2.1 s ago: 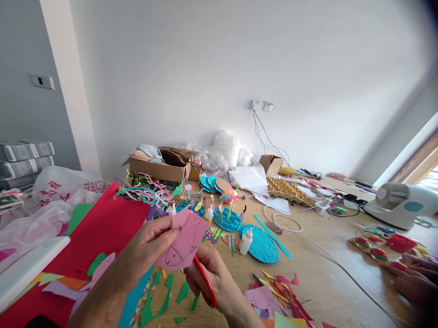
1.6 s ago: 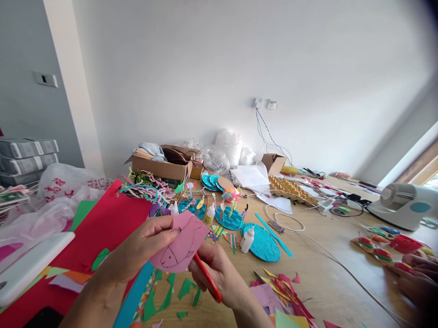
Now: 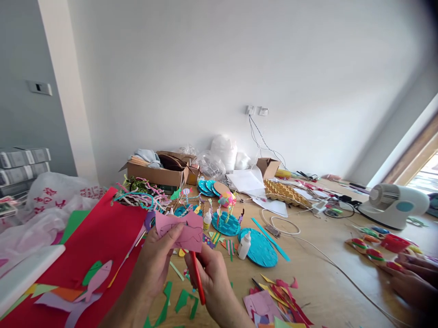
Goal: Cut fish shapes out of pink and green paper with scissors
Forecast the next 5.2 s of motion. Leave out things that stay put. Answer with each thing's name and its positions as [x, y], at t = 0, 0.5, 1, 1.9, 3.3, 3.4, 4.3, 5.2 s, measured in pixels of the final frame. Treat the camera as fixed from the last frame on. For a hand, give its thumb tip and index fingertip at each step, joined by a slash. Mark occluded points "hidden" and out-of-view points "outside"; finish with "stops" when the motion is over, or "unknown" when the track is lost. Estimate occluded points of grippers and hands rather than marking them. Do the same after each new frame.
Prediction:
pink paper with fish outline: [180, 231] [158, 220] [171, 231] [172, 230] [174, 231] stops
red-handled scissors: [197, 273] [213, 251] [200, 270] stops
left hand: [187, 221]/[181, 223] [165, 211]/[164, 213] [178, 223]/[178, 227] [181, 225]/[185, 224] [185, 228]/[189, 228] [185, 227]/[190, 226] [184, 227]/[185, 234] [185, 226]/[190, 222]
right hand: [184, 251]/[192, 268] [197, 238]/[207, 259] [187, 262]/[199, 276] [188, 264]/[198, 278] [184, 259]/[200, 275] [184, 258]/[199, 275] [185, 260]/[197, 278] [185, 256]/[201, 274]

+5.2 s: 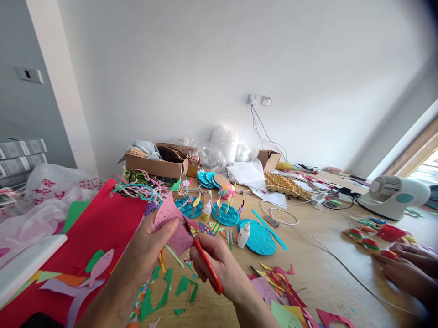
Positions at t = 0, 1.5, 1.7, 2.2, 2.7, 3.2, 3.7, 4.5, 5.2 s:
pink paper with fish outline: [174, 224] [167, 230] stops
left hand: [184, 217]/[189, 212] [178, 224]/[189, 219] [178, 225]/[190, 221] [180, 224]/[191, 219] [180, 223]/[190, 220] [180, 224]/[191, 223] [179, 225]/[190, 223] [179, 224]/[190, 219] [177, 225]/[189, 215]
right hand: [184, 245]/[200, 263] [186, 256]/[196, 267] stops

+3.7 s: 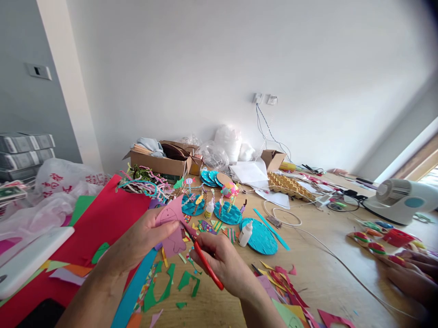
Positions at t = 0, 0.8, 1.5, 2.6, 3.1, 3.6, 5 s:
pink paper with fish outline: [171, 226] [172, 225] [171, 227] [170, 227] [169, 228] [170, 224] [179, 230]
left hand: [184, 221]/[194, 219] [184, 220]/[195, 215] [182, 221]/[193, 212] [181, 220]/[191, 214] [179, 221]/[185, 223] [179, 216]/[186, 217] [185, 217]/[195, 223]

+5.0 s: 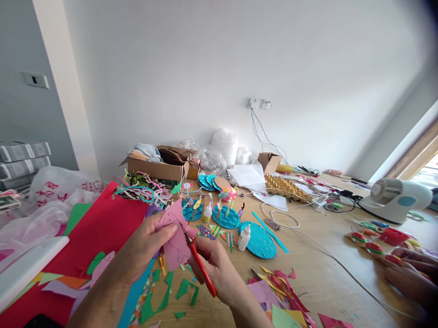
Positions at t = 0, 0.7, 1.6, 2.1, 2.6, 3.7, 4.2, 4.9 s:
pink paper with fish outline: [176, 236] [177, 237] [176, 238] [176, 240] [174, 242] [172, 246] [173, 250] [172, 250]
left hand: [181, 223]/[191, 229] [183, 225]/[189, 232] [184, 226]/[190, 232] [184, 225]/[184, 236] [182, 225]/[189, 229] [182, 225]/[184, 234] [184, 227]/[188, 238] [182, 224]/[179, 239]

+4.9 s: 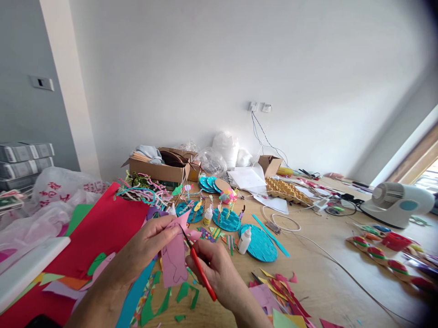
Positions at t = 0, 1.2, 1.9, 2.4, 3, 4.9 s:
pink paper with fish outline: [174, 251] [162, 263] [158, 269] [166, 261] [163, 253] [143, 220]
red-handled scissors: [197, 261] [195, 268] [196, 270] [198, 267] [233, 234] [175, 270]
left hand: [184, 225]/[181, 241] [178, 233]/[174, 246] [177, 241]/[172, 253] [177, 242]/[171, 250] [179, 242]/[169, 248] [162, 212]/[163, 232]
right hand: [186, 257]/[196, 269] [181, 263]/[196, 273] [184, 263]/[200, 274] [185, 263]/[200, 272] [204, 247]/[220, 237] [163, 260]/[172, 275]

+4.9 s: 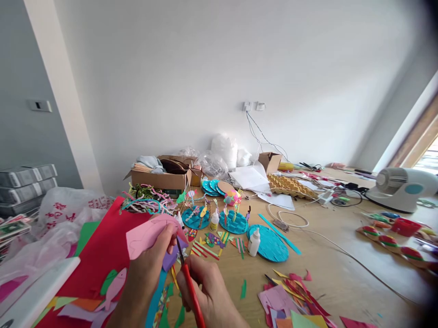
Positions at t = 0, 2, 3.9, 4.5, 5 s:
pink paper with fish outline: [152, 234] [164, 242] hidden [158, 234] [158, 230]
red-handled scissors: [189, 282] [202, 277] stops
left hand: [170, 224]/[173, 244] [183, 233]/[187, 228] unknown
right hand: [176, 274]/[187, 288] [183, 258]/[187, 274] [183, 264]/[198, 283] [183, 268]/[197, 286] [186, 271]/[198, 289]

